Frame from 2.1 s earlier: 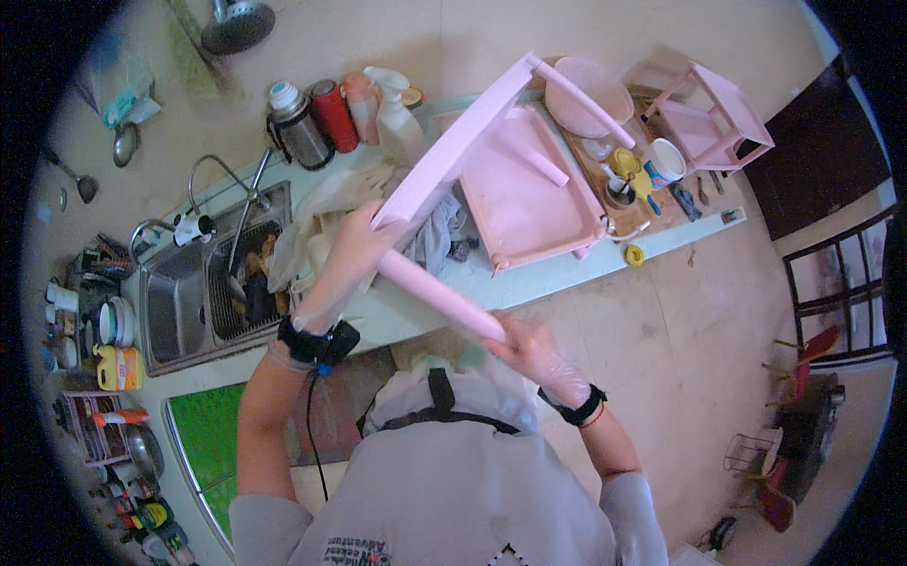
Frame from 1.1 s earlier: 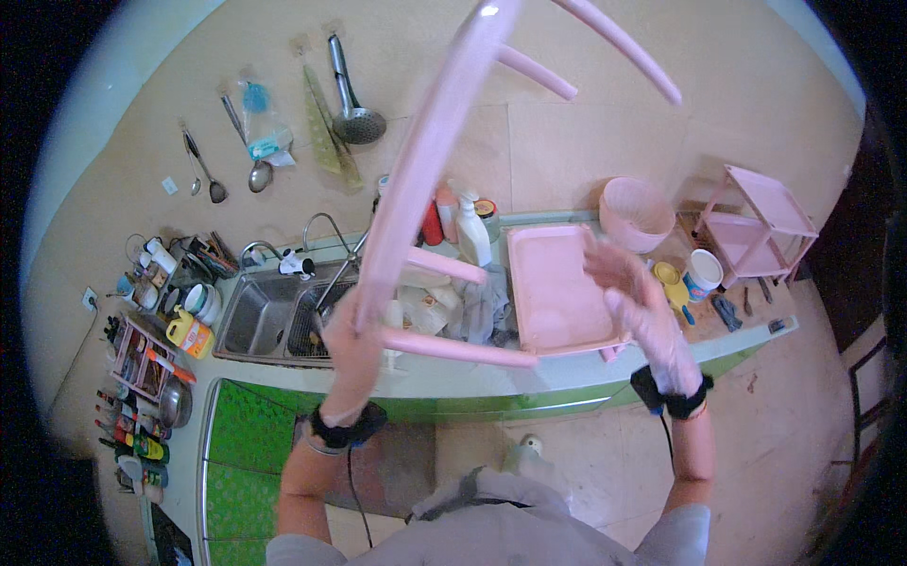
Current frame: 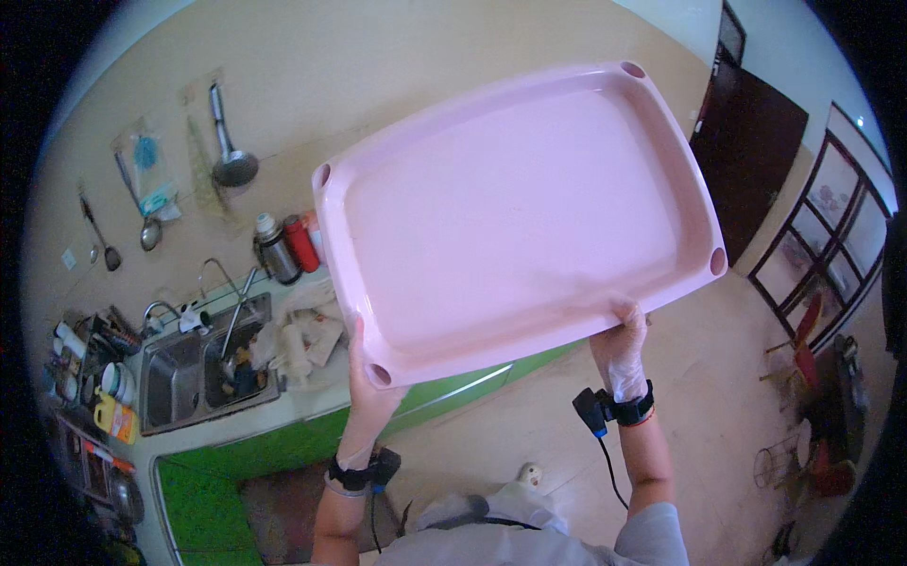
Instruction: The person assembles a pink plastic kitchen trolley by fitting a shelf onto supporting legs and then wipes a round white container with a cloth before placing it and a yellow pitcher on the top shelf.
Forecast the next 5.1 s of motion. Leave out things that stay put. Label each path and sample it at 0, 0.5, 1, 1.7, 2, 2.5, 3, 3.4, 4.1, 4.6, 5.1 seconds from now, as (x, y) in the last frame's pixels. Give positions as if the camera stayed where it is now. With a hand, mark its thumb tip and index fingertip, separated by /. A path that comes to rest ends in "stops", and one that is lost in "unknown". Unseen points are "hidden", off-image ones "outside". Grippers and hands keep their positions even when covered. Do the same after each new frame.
pink trolley shelf with legs: (517, 219) (644, 203) (665, 159) (649, 114) (652, 118) (654, 119) (657, 118) (653, 120) (638, 111) stops
left hand: (418, 367)/(353, 310) (533, 265)/(522, 257) (547, 188)/(528, 182) (552, 97)/(549, 93) (586, 92)/(577, 90) (611, 91)/(596, 88) (608, 89)/(595, 85) (618, 94)/(602, 89) (590, 100)/(584, 105) (597, 151)/(592, 158) (592, 147)/(586, 151)
right hand: (620, 299)/(606, 281) (705, 267)/(693, 259) (753, 202)/(743, 189) (720, 131)/(710, 132) (717, 127)/(709, 128) (718, 131)/(710, 129) (694, 122)/(687, 121) (685, 128)/(678, 128) (681, 125)/(675, 127) stops

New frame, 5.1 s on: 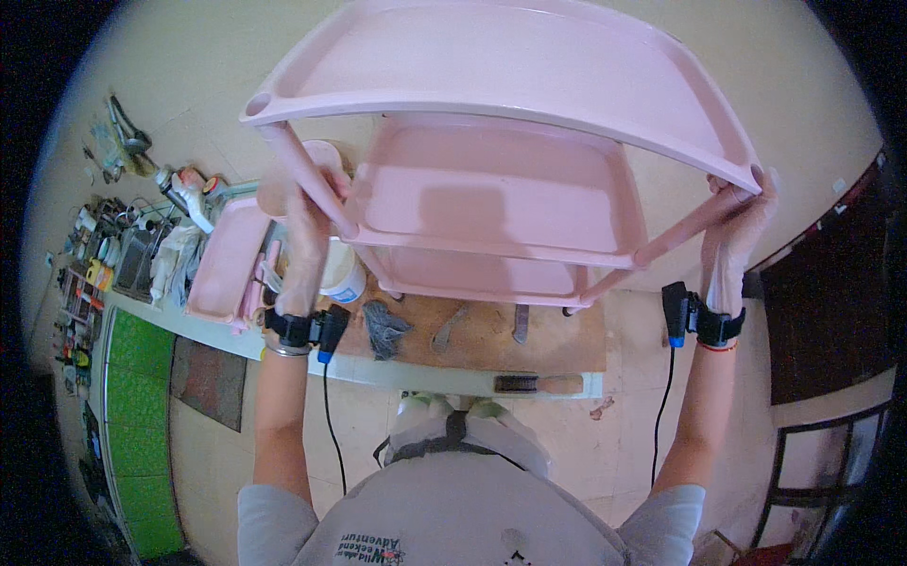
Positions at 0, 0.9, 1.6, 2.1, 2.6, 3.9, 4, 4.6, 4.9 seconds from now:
pink trolley shelf with legs: (510, 64) (509, 60) (502, 79) (496, 87) (521, 98) (527, 113) (523, 116) (548, 77) (531, 69)
left hand: (296, 169)/(329, 165) (306, 143)/(324, 135) (346, 101)/(339, 86) (316, 113)/(316, 99) (288, 139)/(290, 125) (266, 138)/(275, 124) (265, 136)/(274, 123) (221, 93)/(255, 73) (260, 106)/(282, 107)
right hand: (763, 168)/(738, 164) (768, 165)/(734, 156) (779, 179)/(753, 161) (789, 189)/(760, 163) (752, 156)/(730, 151) (675, 136)/(673, 127) (672, 133)/(669, 124) (739, 161)/(729, 164) (751, 171)/(728, 173)

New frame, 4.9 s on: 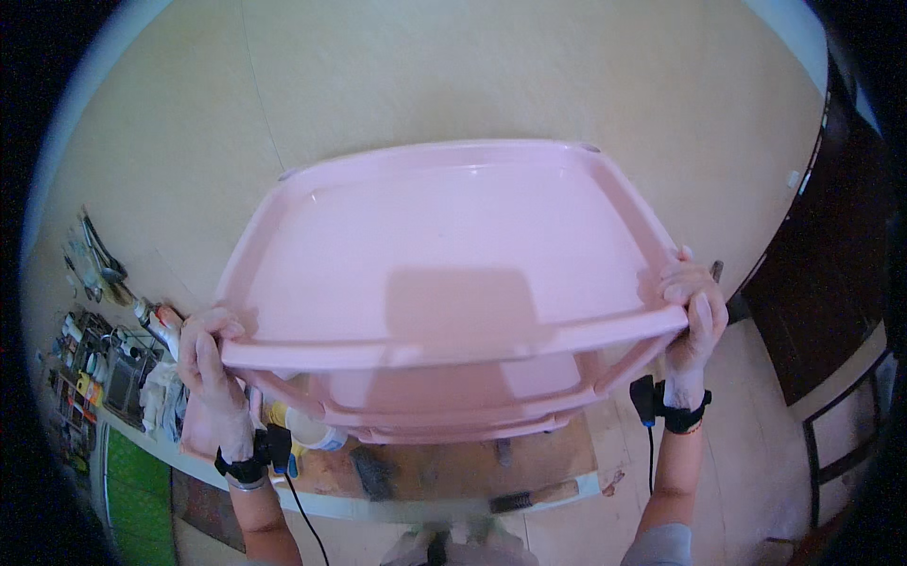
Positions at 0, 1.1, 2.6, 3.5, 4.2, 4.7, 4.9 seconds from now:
pink trolley shelf with legs: (446, 248) (460, 237) (444, 242) (437, 246) (434, 260) (447, 239) (448, 229)
pink two-tier trolley base: (453, 399) (453, 399) (453, 399) (453, 383) (453, 390) (463, 381) (471, 379)
left hand: (203, 327)/(225, 320) (282, 183)/(284, 184) (233, 138)/(246, 132) (291, 353)/(288, 356) (284, 360)/(284, 365) (383, 416)/(378, 391) (466, 376)/(465, 333)
right hand: (697, 290)/(672, 295) (620, 171)/(619, 163) (735, 167)/(714, 154) (641, 302)/(642, 298) (653, 304)/(657, 297) (647, 301)/(646, 301) (645, 299)/(647, 295)

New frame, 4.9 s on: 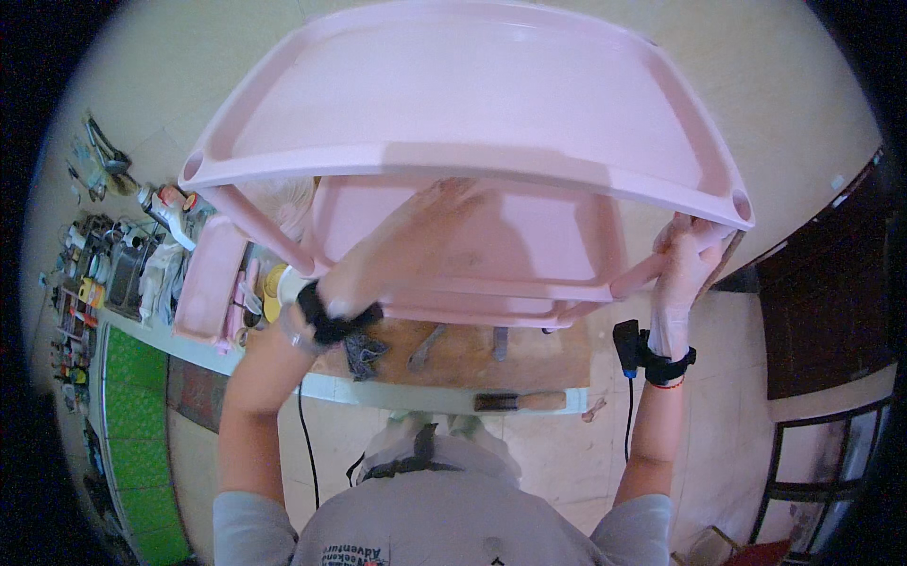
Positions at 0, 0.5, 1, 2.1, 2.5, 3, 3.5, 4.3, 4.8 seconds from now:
pink trolley shelf with legs: (475, 92) (486, 103) (477, 96) (459, 85) (461, 85) (512, 86) (542, 82) (498, 84) (486, 76)
pink two-tier trolley base: (475, 255) (481, 260) (476, 258) (462, 243) (462, 239) (496, 254) (503, 256) (495, 248) (486, 239)
round white lidded container: (293, 287) (293, 287) (293, 287) (293, 287) (293, 287) (293, 287) (304, 284) (316, 298) (312, 304)
left hand: (471, 246)/(477, 199) (488, 264)/(506, 204) (487, 264)/(504, 197) (342, 278)/(351, 254) (305, 292)/(308, 281) (307, 281)/(301, 262) (330, 281)/(301, 257) (303, 309)/(312, 313) (306, 320)/(314, 319)
right hand: (679, 207)/(681, 203) (679, 209)/(685, 205) (682, 205)/(683, 208) (676, 202)/(681, 204) (687, 210)/(700, 196) (722, 217)/(715, 228) (726, 216)/(717, 222) (719, 212)/(711, 231) (705, 213)/(730, 196)

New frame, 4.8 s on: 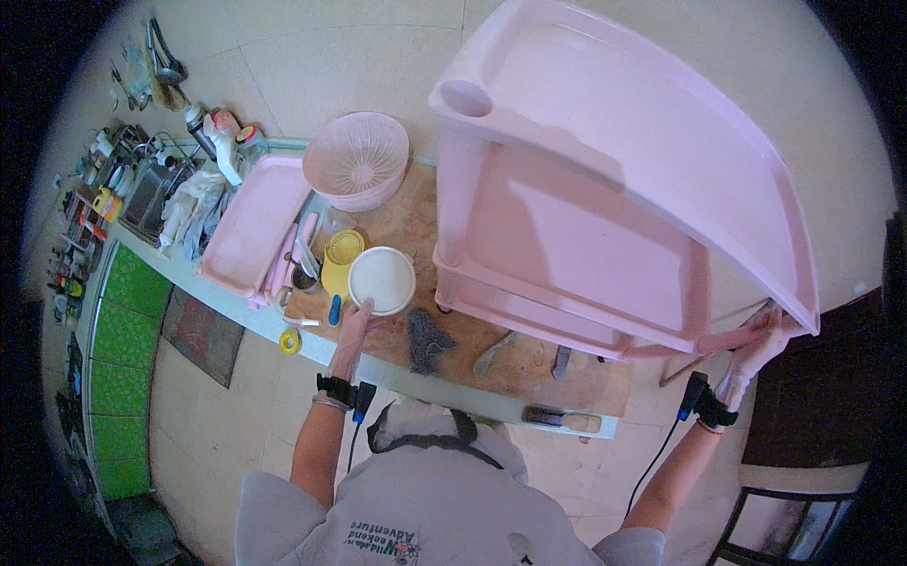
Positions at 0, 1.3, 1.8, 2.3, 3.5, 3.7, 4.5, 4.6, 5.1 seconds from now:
pink trolley shelf with legs: (652, 127) (705, 146) (636, 226) stops
pink two-tier trolley base: (574, 262) (551, 258) (532, 287) stops
round white lidded container: (381, 280) (238, 344) (261, 331) (274, 339) (413, 333) (423, 330) stops
gray-blue cloth: (427, 341) (427, 341) (427, 341) (427, 341) (478, 337) (470, 335) (420, 345) (434, 334) (418, 323)
left hand: (369, 295)/(375, 294) (218, 367)/(230, 361) (236, 355)/(245, 345) (250, 365)/(245, 358) (381, 329)/(385, 335) (396, 332)/(395, 334) (387, 325)/(390, 308) (387, 326)/(388, 306) (394, 329)/(390, 306)
right hand: (775, 307)/(794, 299) (695, 360)/(695, 342) (278, 349)/(284, 287) (294, 363)/(305, 307) (478, 350)/(487, 331) (475, 356)/(486, 331) (435, 354)/(420, 342) (448, 340)/(435, 326) (421, 325)/(411, 314)

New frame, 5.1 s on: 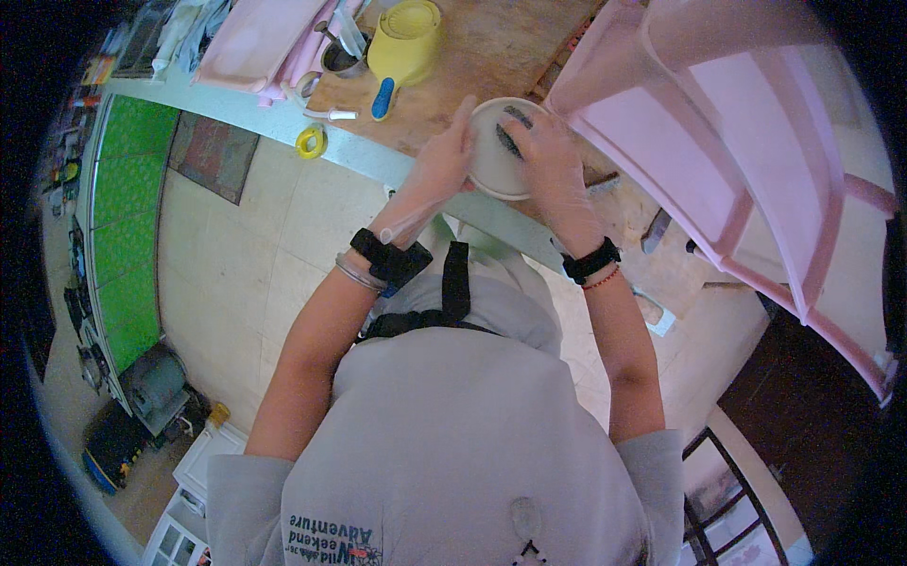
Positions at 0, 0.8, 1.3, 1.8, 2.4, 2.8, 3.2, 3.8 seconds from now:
round white lidded container: (510, 147) (512, 151) (521, 154) (521, 159) (528, 167) (534, 172) (524, 165) (456, 135)
gray-blue cloth: (513, 132) (530, 152) (538, 140) (530, 143) (613, 181) (598, 180) (593, 180) (571, 164)
left hand: (473, 133)/(470, 101) (476, 137)/(480, 108) (485, 137)/(486, 107) (483, 145)/(489, 112) (528, 169)/(523, 110) (540, 202)/(553, 129) (544, 215)/(570, 137) (431, 137)/(417, 97)
right hand: (517, 136)/(506, 117) (535, 156)/(526, 146) (546, 142)/(535, 126) (543, 149)/(532, 130) (610, 168)/(618, 150) (597, 165)/(602, 150) (591, 166)/(598, 148) (566, 151)/(579, 131)

